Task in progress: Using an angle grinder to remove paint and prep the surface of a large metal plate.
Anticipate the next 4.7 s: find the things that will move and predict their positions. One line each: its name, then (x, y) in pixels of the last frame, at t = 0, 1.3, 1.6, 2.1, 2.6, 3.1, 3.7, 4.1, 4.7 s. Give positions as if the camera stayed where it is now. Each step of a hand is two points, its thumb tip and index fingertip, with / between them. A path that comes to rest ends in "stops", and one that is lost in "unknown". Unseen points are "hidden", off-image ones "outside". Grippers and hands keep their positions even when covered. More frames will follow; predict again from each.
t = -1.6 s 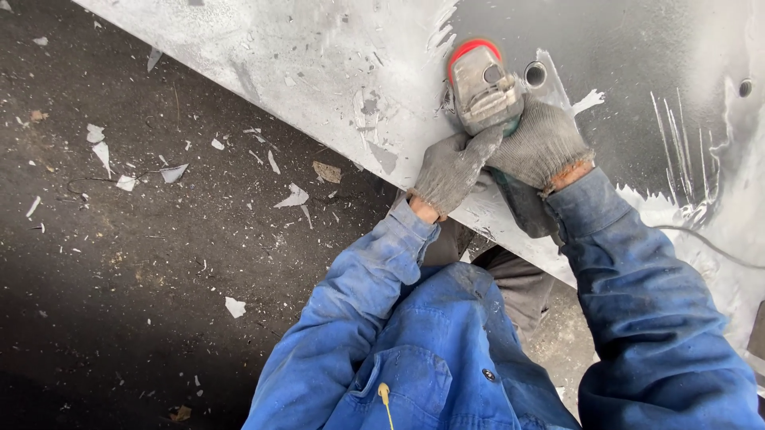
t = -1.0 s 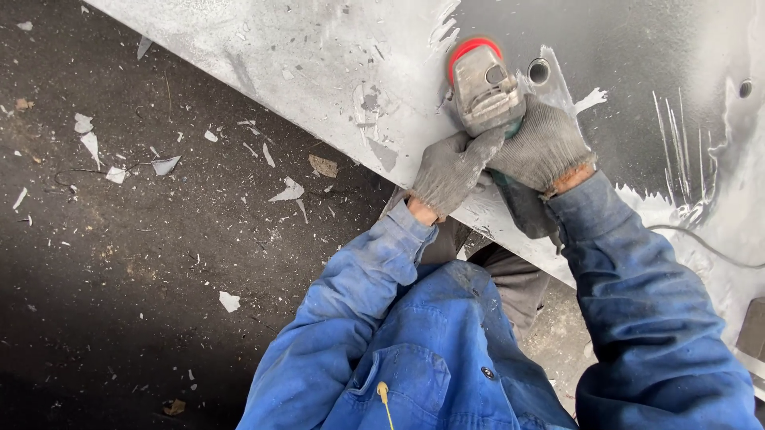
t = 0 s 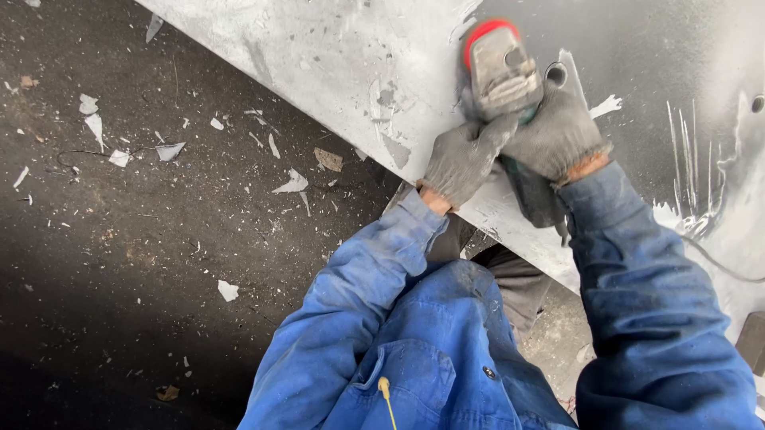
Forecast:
angle grinder with red disc: (515, 122) (530, 155) (600, 207) (629, 220) (605, 201) (597, 201) (633, 260) (606, 242) (618, 249)
left hand: (497, 132)/(492, 141) (506, 161)/(494, 170) (518, 147)/(511, 143) (517, 136)/(512, 124) (504, 140)/(495, 122) (507, 142)/(504, 124) (520, 152)/(511, 133) (592, 275)/(573, 252) (632, 294)/(591, 263)
right hand: (487, 135)/(518, 99) (494, 169)/(533, 155) (569, 192)/(594, 198) (605, 209)/(622, 206) (591, 198)/(600, 190) (581, 207)/(596, 189) (615, 262)/(627, 252) (605, 232)/(604, 236) (617, 231)/(605, 242)

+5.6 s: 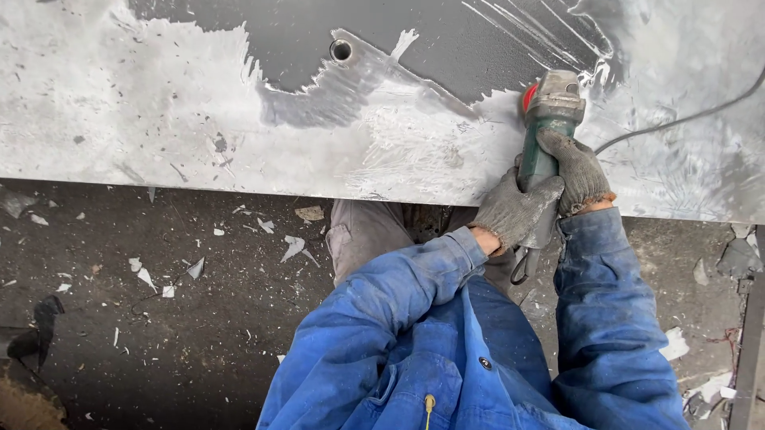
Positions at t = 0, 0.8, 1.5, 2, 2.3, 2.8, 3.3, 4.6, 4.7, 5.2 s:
angle grinder with red disc: (545, 153) (552, 141) (558, 134) (558, 132) (558, 128) (555, 126) (560, 126) (540, 124) (537, 126) (536, 129)
left hand: (571, 183)/(535, 180) (575, 175)/(543, 174) (568, 174)/(548, 161) (567, 173)/(547, 160) (565, 168)/(544, 158) (572, 158)/(541, 153) (572, 155)/(548, 154) (558, 159)/(533, 159) (556, 158)/(532, 160) (552, 162)/(528, 162)
right hand: (542, 134)/(547, 135) (559, 128)/(553, 125) (567, 125)/(565, 119) (563, 125)/(561, 120) (561, 122)/(559, 118) (559, 119)/(555, 117) (567, 116)/(564, 113) (528, 116)/(536, 113) (542, 117)/(538, 115) (533, 123)/(536, 120)

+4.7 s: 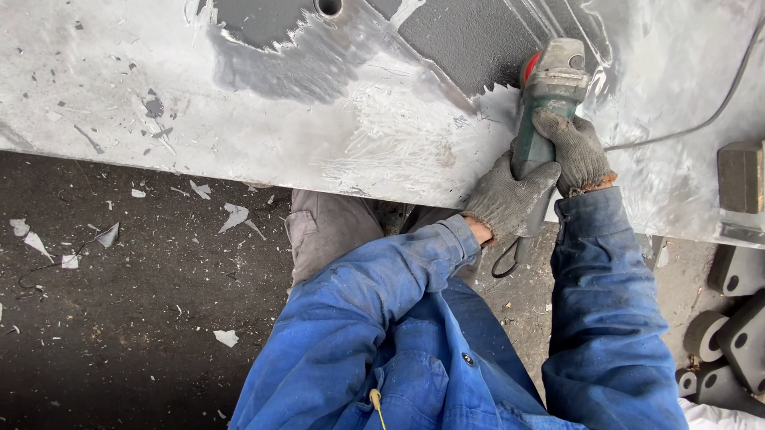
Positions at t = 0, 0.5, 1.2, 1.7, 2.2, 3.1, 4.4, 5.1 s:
angle grinder with red disc: (541, 128) (537, 130) (541, 132) (539, 132) (536, 127) (530, 126) (526, 129) (523, 131)
left hand: (568, 168)/(528, 161) (562, 170)/(523, 163) (566, 170)/(523, 162) (555, 177)/(524, 165) (558, 170)/(521, 159) (551, 168)/(515, 158) (547, 170)/(516, 164) (544, 174)/(512, 166)
right hand: (547, 119)/(539, 115) (533, 123)/(532, 119) (532, 118)/(532, 123) (531, 118)/(537, 120) (539, 121)/(534, 118) (532, 120)/(526, 117) (529, 122)/(523, 117) (521, 120)/(523, 119)

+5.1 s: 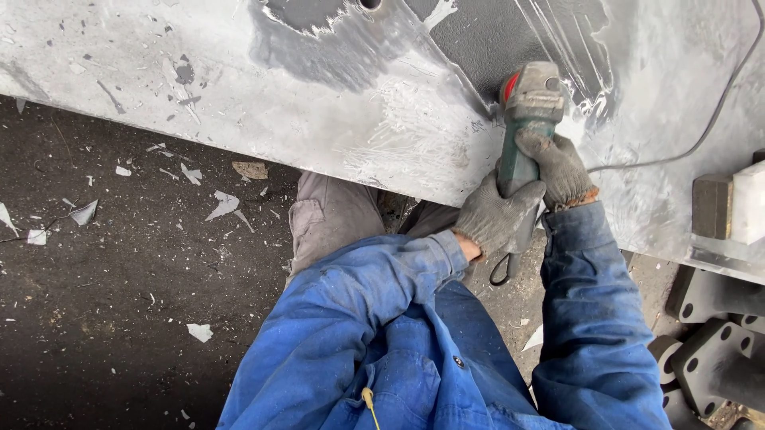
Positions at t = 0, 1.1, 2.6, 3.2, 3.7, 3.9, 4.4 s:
angle grinder with red disc: (525, 146) (517, 149) (513, 147) (512, 144) (512, 142) (510, 145) (509, 136)
right hand: (522, 135)/(522, 135) (520, 145)/(514, 141) (510, 142)/(511, 142) (498, 141)/(504, 140) (509, 140)/(508, 137) (505, 138)/(508, 139) (500, 134)/(503, 138)

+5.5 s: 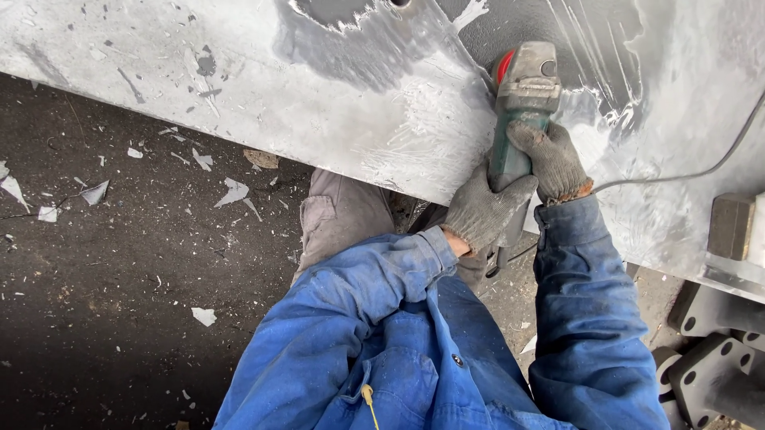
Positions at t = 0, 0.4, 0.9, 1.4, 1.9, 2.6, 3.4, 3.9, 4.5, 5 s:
angle grinder with red disc: (518, 133) (514, 131) (515, 123) (516, 120) (516, 117) (516, 113) (514, 96) (521, 108) (514, 89) (521, 99)
left hand: (545, 179)/(505, 164) (542, 173)/(499, 155) (538, 168)/(502, 153) (541, 164)/(504, 150) (542, 158)/(506, 145) (536, 158)/(507, 147) (530, 136)/(504, 130) (538, 148)/(511, 138) (533, 134)/(506, 129) (536, 137)/(513, 134)
right hand: (519, 132)/(513, 122) (515, 131)/(509, 124) (515, 125)/(509, 117) (516, 121)/(512, 113) (518, 109)/(520, 103) (512, 104)/(521, 101) (512, 91)/(518, 79) (531, 103)/(529, 91) (520, 87)/(519, 76) (529, 98)/(525, 87)

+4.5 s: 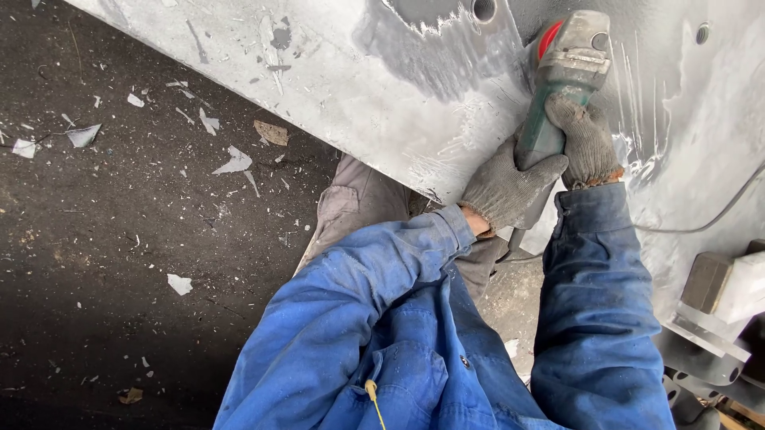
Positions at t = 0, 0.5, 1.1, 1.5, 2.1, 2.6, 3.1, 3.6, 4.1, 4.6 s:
angle grinder with red disc: (552, 110) (557, 121) (553, 107) (560, 121) (558, 103) (561, 122) (559, 132) (557, 133) (555, 117) (563, 153)
left hand: (571, 158)/(536, 147) (572, 161)/(542, 153) (559, 146)/(529, 142) (569, 166)/(540, 156) (571, 153)/(534, 139) (573, 173)/(539, 156) (571, 185)/(541, 162) (571, 181)/(535, 160) (578, 158)/(534, 151) (578, 199)/(544, 186)
right hand: (558, 109)/(555, 97) (564, 121)/(559, 109) (560, 106)/(553, 95) (567, 122)/(560, 110) (563, 101)/(559, 90) (565, 122)/(564, 111) (555, 128)/(558, 121) (562, 133)/(557, 124) (559, 120)/(553, 108) (568, 152)/(559, 146)

